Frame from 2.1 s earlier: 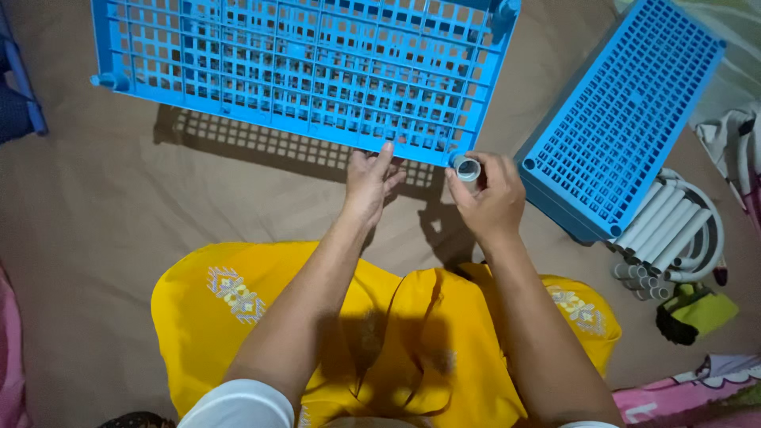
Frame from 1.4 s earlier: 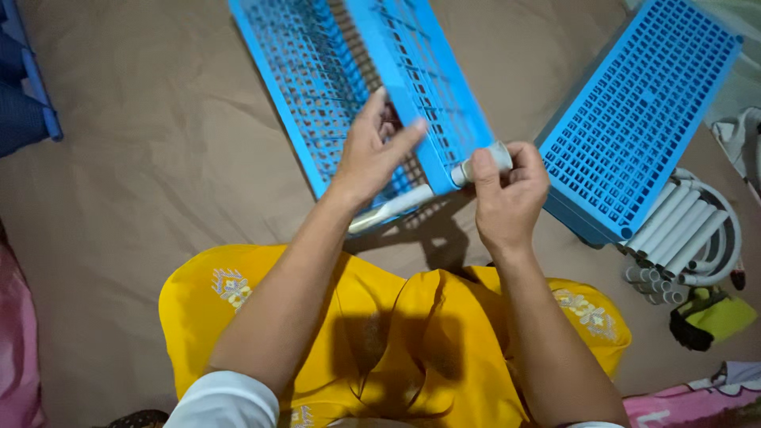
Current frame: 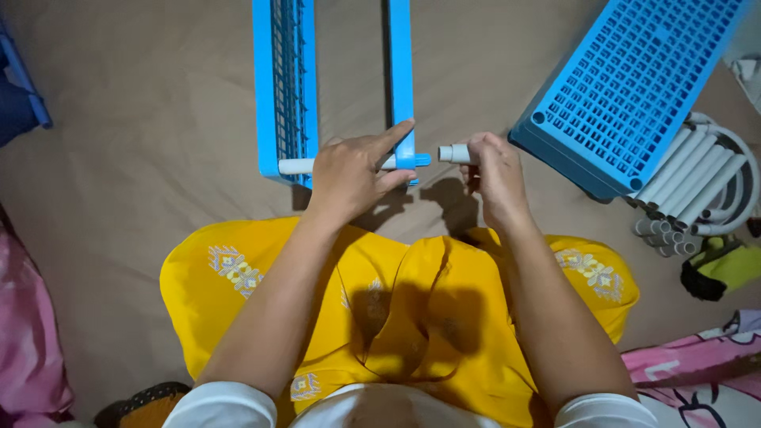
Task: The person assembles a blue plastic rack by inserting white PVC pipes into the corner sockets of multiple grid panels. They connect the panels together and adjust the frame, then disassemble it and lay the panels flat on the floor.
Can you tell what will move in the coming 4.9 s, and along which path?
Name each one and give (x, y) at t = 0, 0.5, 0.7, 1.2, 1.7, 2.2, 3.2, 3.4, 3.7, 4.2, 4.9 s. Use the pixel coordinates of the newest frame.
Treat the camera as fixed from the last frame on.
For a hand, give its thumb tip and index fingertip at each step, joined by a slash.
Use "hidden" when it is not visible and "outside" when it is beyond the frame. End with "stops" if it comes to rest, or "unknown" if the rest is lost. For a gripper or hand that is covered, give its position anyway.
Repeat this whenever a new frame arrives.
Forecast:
blue two-tier plastic rack with white pipes: (335, 83) (322, 84) (322, 84) (322, 84) (322, 84) (322, 84) (322, 84) (322, 84) (344, 48) (347, 43) (371, 57)
short gray pipe connector: (458, 153) (520, 134) (609, 164) (618, 210) (628, 212) (575, 227) (592, 213) (596, 210) (602, 204) stops
left hand: (412, 179)/(409, 122) (447, 157)/(444, 119) (498, 172)/(502, 149) (547, 213)/(565, 203) (550, 227)/(563, 213) (563, 225)/(580, 221) (490, 188)/(501, 173) (388, 132)/(390, 115) (383, 144)/(370, 135) (382, 158)/(377, 134) (285, 140)/(291, 115)
right hand: (473, 144)/(461, 148) (522, 145)/(535, 122) (604, 166)/(632, 150) (604, 213)/(628, 202) (619, 214)/(640, 215) (565, 227)/(588, 220) (626, 188)/(626, 199) (633, 109)/(620, 125) (450, 116)/(456, 123) (432, 141)/(418, 155) (461, 131)/(440, 145)

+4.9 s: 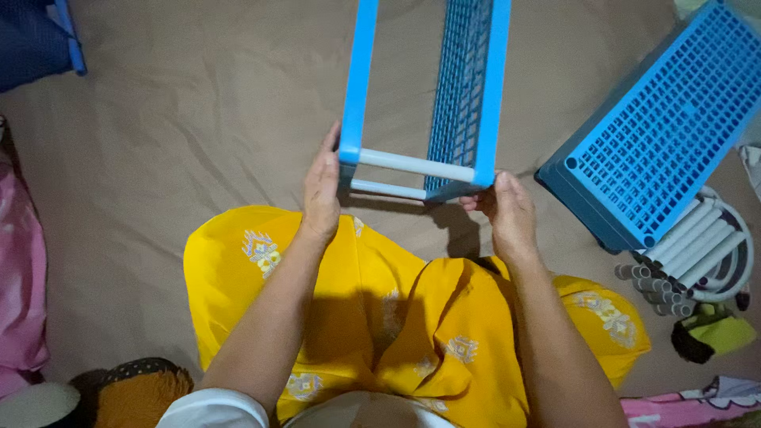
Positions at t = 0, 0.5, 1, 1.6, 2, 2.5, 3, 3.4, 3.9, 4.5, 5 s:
blue two-tier plastic rack with white pipes: (424, 83) (442, 77) (447, 83) (455, 86) (400, 77) (440, 82) (439, 84) (433, 81) (437, 71) (437, 76) (436, 92)
left hand: (329, 154)/(336, 127) (345, 143)/(358, 152) (377, 146)/(372, 133) (387, 154)/(390, 149) (445, 179)/(433, 148) (480, 205)/(474, 180) (447, 184)/(432, 176) (446, 178)/(441, 179) (451, 179)/(447, 178) (455, 183)/(445, 183) (453, 189)/(441, 191)
right hand: (504, 175)/(478, 183) (535, 177)/(502, 176) (515, 182)/(502, 187) (516, 173)/(499, 165) (484, 175)/(468, 173) (541, 161)/(501, 158) (521, 159)/(505, 145) (496, 159)/(498, 141) (493, 156)/(500, 141) (495, 156)/(495, 146) (489, 149)/(491, 151)

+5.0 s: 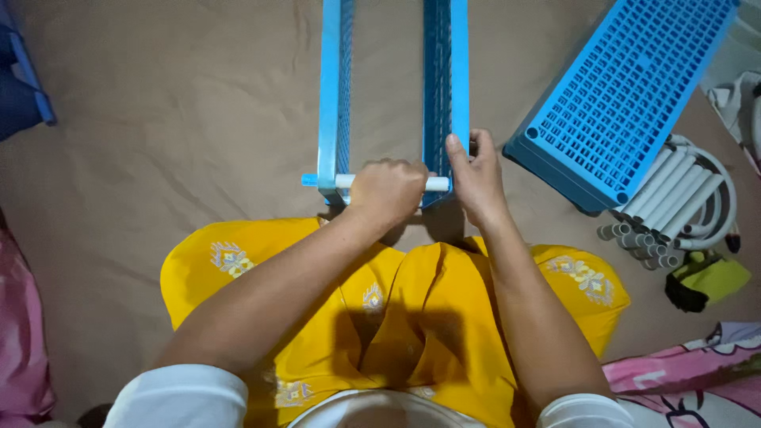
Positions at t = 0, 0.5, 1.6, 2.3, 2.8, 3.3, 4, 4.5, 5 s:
blue two-tier plastic rack with white pipes: (394, 86) (382, 89) (385, 88) (387, 86) (387, 87) (395, 89) (390, 85) (378, 72) (325, 67)
left hand: (421, 179)/(410, 183) (414, 178)/(399, 182) (405, 183)/(395, 183) (400, 171)/(394, 172) (399, 212)/(394, 206) (389, 196)/(387, 178) (422, 190)/(413, 184) (414, 193)/(403, 181) (348, 196)/(344, 189)
right hand: (450, 135)/(455, 137) (439, 137)/(451, 133) (444, 133)/(452, 136) (452, 128)/(455, 128) (471, 172)/(469, 128) (423, 184)/(429, 173) (442, 163)/(455, 153) (433, 179)/(446, 155) (439, 175)/(445, 155)

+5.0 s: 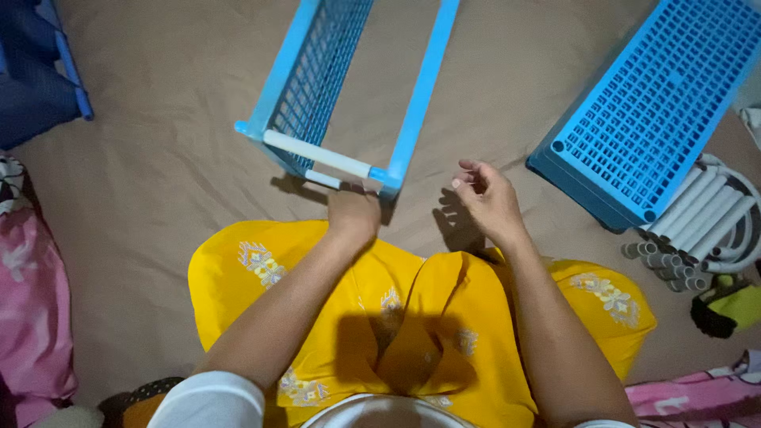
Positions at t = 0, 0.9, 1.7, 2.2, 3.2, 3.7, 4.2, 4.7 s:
blue two-tier plastic rack with white pipes: (354, 81) (362, 74) (348, 92) (338, 95) (382, 98) (409, 95) stops
left hand: (369, 204)/(366, 198) (364, 154)/(357, 110) (320, 177)/(295, 160) (363, 172)/(357, 131) (395, 162)/(330, 116) (371, 119)/(326, 50) (376, 143)/(334, 92) (371, 152)/(333, 88)
right hand: (460, 188)/(467, 168) (454, 185)/(457, 171) (437, 128)/(446, 75) (438, 154)/(445, 123) (388, 200)/(398, 177) (416, 205)/(410, 178) (389, 186)/(387, 166) (382, 179)/(396, 175)

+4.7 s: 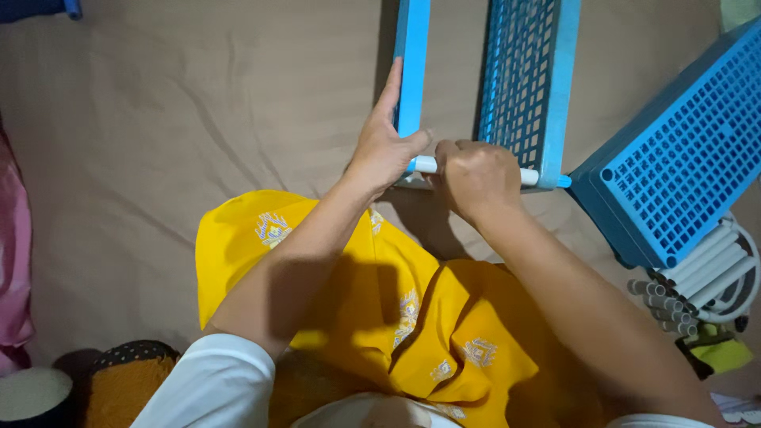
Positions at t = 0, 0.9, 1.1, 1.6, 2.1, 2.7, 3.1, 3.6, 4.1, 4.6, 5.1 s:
blue two-tier plastic rack with white pipes: (478, 81) (473, 73) (472, 68) (486, 85) (500, 65) (491, 67) (489, 63) (491, 66) (474, 66) stops
left hand: (424, 137)/(395, 60) (414, 137)/(389, 59) (410, 139)/(387, 63) (396, 139)/(394, 64) (399, 138)/(385, 85) (402, 142)/(401, 124) (353, 104)/(375, 88) (424, 171)/(442, 119) (396, 165)/(384, 129) (401, 188)/(374, 179) (498, 195)/(500, 181)
right hand: (429, 168)/(446, 166) (456, 174)/(464, 161) (464, 192)/(488, 159) (526, 127)/(532, 126) (541, 77)/(575, 69) (573, 142)/(560, 145) (561, 130)/(552, 118) (548, 111)/(521, 111) (504, 182)/(493, 153) (575, 162)/(566, 136) (537, 115)/(535, 111)

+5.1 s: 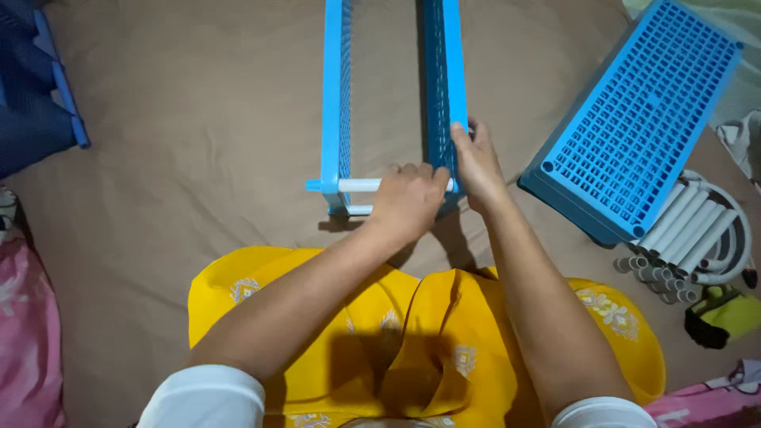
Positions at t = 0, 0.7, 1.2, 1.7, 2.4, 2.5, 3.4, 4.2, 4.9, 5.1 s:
blue two-tier plastic rack with white pipes: (392, 95) (380, 107) (382, 109) (376, 109) (364, 103) (364, 105) (366, 99) (337, 108) (370, 119) (383, 123)
left hand: (437, 196)/(435, 184) (414, 208)/(405, 201) (410, 190)/(407, 192) (403, 213)/(398, 203) (423, 147)/(400, 129) (429, 151)/(414, 139) (269, 157)/(293, 144) (390, 173)/(397, 124) (392, 218)/(404, 187) (376, 212)/(391, 181)
right hand: (456, 122)/(461, 118) (428, 151)/(437, 131) (428, 158)/(433, 148) (436, 159)/(434, 150) (403, 161)/(411, 152) (389, 170)/(401, 155) (504, 137)/(542, 103) (449, 178)/(483, 157) (483, 198)/(469, 168) (467, 201)/(460, 180)

